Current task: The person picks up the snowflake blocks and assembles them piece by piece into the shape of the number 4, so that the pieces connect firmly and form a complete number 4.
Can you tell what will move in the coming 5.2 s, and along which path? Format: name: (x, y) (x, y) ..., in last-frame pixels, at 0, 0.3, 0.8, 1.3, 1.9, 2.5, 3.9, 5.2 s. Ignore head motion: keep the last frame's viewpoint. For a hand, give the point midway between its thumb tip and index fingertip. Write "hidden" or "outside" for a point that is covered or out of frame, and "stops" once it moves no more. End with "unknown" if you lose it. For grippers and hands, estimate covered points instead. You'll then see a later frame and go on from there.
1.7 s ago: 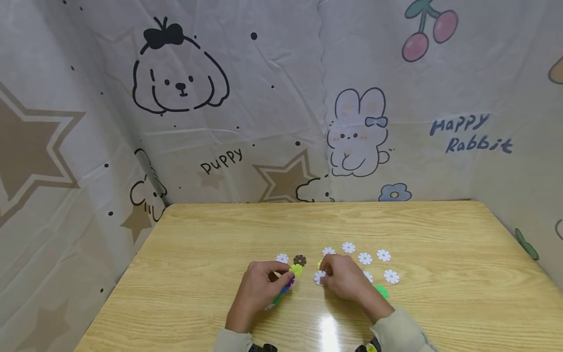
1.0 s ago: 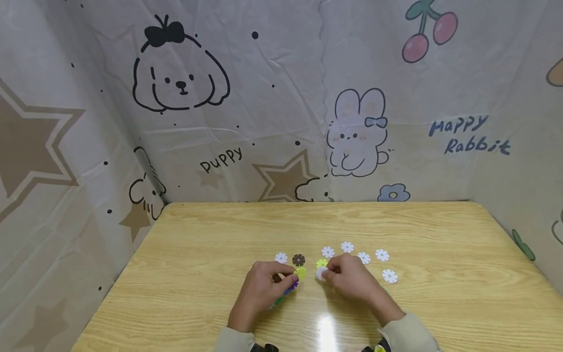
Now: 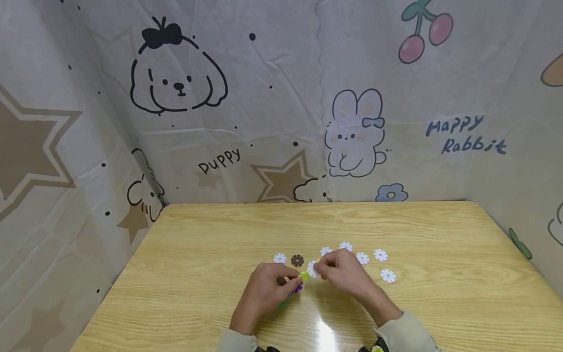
multicolored snowflake block assembly: (293, 291) (296, 287) (296, 282) (295, 281) (295, 280) (293, 278) (287, 284) (285, 284)
white snowflake block: (313, 269) (314, 270) (313, 266) (311, 264) (310, 264) (309, 264) (300, 259) (299, 259)
left hand: (301, 277) (300, 277) (300, 271) (299, 269) (297, 270) (298, 268) (293, 266) (292, 264)
right hand: (317, 270) (317, 271) (316, 268) (314, 266) (313, 265) (313, 267) (318, 259) (320, 265)

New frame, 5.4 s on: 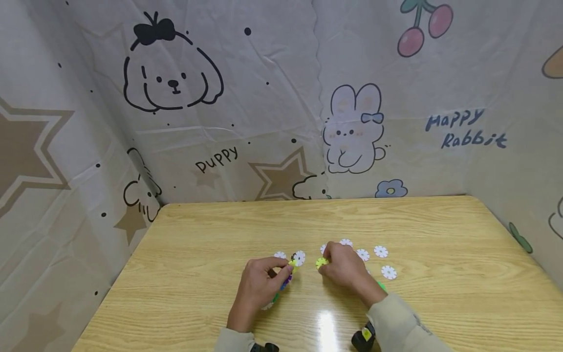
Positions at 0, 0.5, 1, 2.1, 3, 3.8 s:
multicolored snowflake block assembly: (285, 284) (285, 286) (288, 289) stops
white snowflake block: (299, 258) (301, 261) (304, 266) (309, 270) stops
left hand: (292, 264) (294, 267) (296, 271) (301, 275) stops

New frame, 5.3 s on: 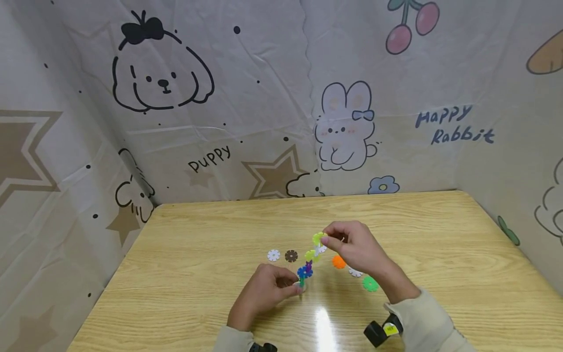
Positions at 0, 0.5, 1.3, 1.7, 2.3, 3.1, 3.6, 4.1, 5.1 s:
multicolored snowflake block assembly: (304, 272) (303, 271) (295, 265) (291, 264) (288, 269) (282, 267) (282, 267) (289, 268) (296, 265)
white snowflake block: (320, 248) (316, 249) (297, 240) (290, 238) (284, 244) (273, 243) (277, 241) (286, 242) (294, 241)
yellow-green snowflake block: (319, 239) (313, 238) (298, 230) (289, 228) (282, 234) (269, 233) (274, 231) (284, 232) (293, 231)
orange snowflake block: (339, 262) (339, 262) (339, 262) (339, 262) (339, 262) (337, 261) (337, 260) (339, 265) (320, 267)
left hand: (301, 282) (301, 286) (295, 279) (294, 278) (294, 282) (289, 280) (289, 280) (294, 282) (300, 278)
right hand: (320, 240) (314, 238) (315, 240) (325, 244) (333, 250) (337, 259) (337, 259) (340, 262) (320, 265)

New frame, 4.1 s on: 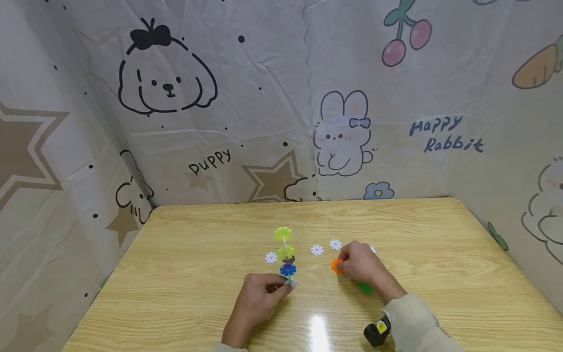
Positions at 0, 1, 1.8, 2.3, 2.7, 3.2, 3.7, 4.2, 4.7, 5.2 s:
multicolored snowflake block assembly: (288, 269) (294, 266) (295, 266) (295, 269) (295, 269) (296, 270) (289, 267) (273, 263) (268, 262) (266, 262)
white snowflake block: (285, 243) (292, 242) (295, 244) (298, 247) (299, 246) (300, 247) (291, 243) (272, 237) (266, 237) (263, 236)
yellow-green snowflake block: (283, 234) (291, 232) (293, 234) (297, 238) (299, 236) (300, 238) (290, 234) (271, 227) (264, 227) (261, 226)
orange snowflake block: (336, 266) (318, 267) (307, 273) (305, 278) (303, 278) (302, 279) (297, 277) (282, 270) (278, 270) (274, 270)
left hand: (292, 283) (298, 279) (297, 279) (296, 280) (296, 281) (295, 283) (290, 280) (277, 275) (273, 275) (270, 275)
right hand: (337, 264) (318, 266) (310, 271) (310, 275) (308, 276) (308, 277) (300, 276) (296, 262) (294, 261) (293, 258)

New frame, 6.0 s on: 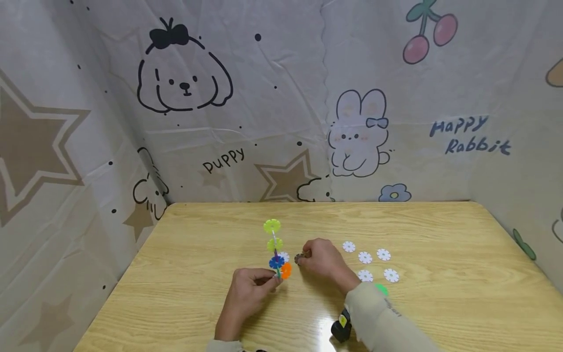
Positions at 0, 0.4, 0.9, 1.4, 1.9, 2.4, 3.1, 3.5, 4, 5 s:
multicolored snowflake block assembly: (276, 262) (277, 261) (279, 262) (282, 263) (285, 264) (286, 264) (288, 265) (289, 265) (289, 264) (283, 272)
white snowflake block: (274, 236) (275, 235) (277, 235) (281, 236) (284, 236) (286, 237) (289, 237) (290, 236) (289, 235) (271, 251)
yellow-green snowflake block: (272, 226) (272, 225) (275, 225) (279, 225) (282, 226) (284, 227) (287, 226) (289, 225) (287, 224) (266, 242)
orange snowflake block: (286, 271) (286, 271) (288, 271) (291, 273) (294, 274) (295, 274) (297, 276) (297, 277) (297, 276) (297, 282)
brown snowflake block: (299, 258) (299, 259) (305, 261) (309, 260) (307, 260) (304, 265) (303, 267) (303, 268) (302, 267) (298, 274)
left hand: (281, 275) (282, 275) (283, 276) (286, 277) (288, 279) (290, 279) (290, 281) (289, 280) (291, 279) (292, 271)
right hand: (299, 257) (299, 258) (306, 260) (311, 261) (308, 260) (305, 263) (304, 265) (304, 266) (303, 265) (300, 271)

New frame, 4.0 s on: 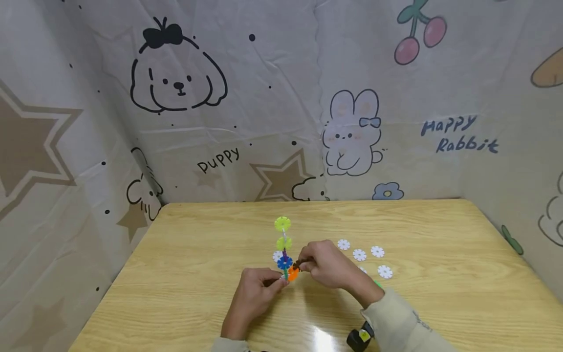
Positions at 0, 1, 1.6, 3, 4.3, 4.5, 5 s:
multicolored snowflake block assembly: (284, 262) (279, 270) (275, 273) (256, 268) stops
white snowflake block: (284, 234) (266, 250) (266, 254) (252, 249) stops
yellow-green snowflake block: (282, 223) (262, 241) (263, 245) (250, 241) stops
orange snowflake block: (293, 274) (293, 280) (286, 281) (267, 275) stops
brown snowflake block: (297, 265) (293, 271) (288, 272) (272, 265) stops
left hand: (287, 278) (288, 269) (283, 272) (267, 266) stops
right hand: (299, 263) (295, 269) (290, 269) (283, 256) (281, 256) (282, 255) (288, 259)

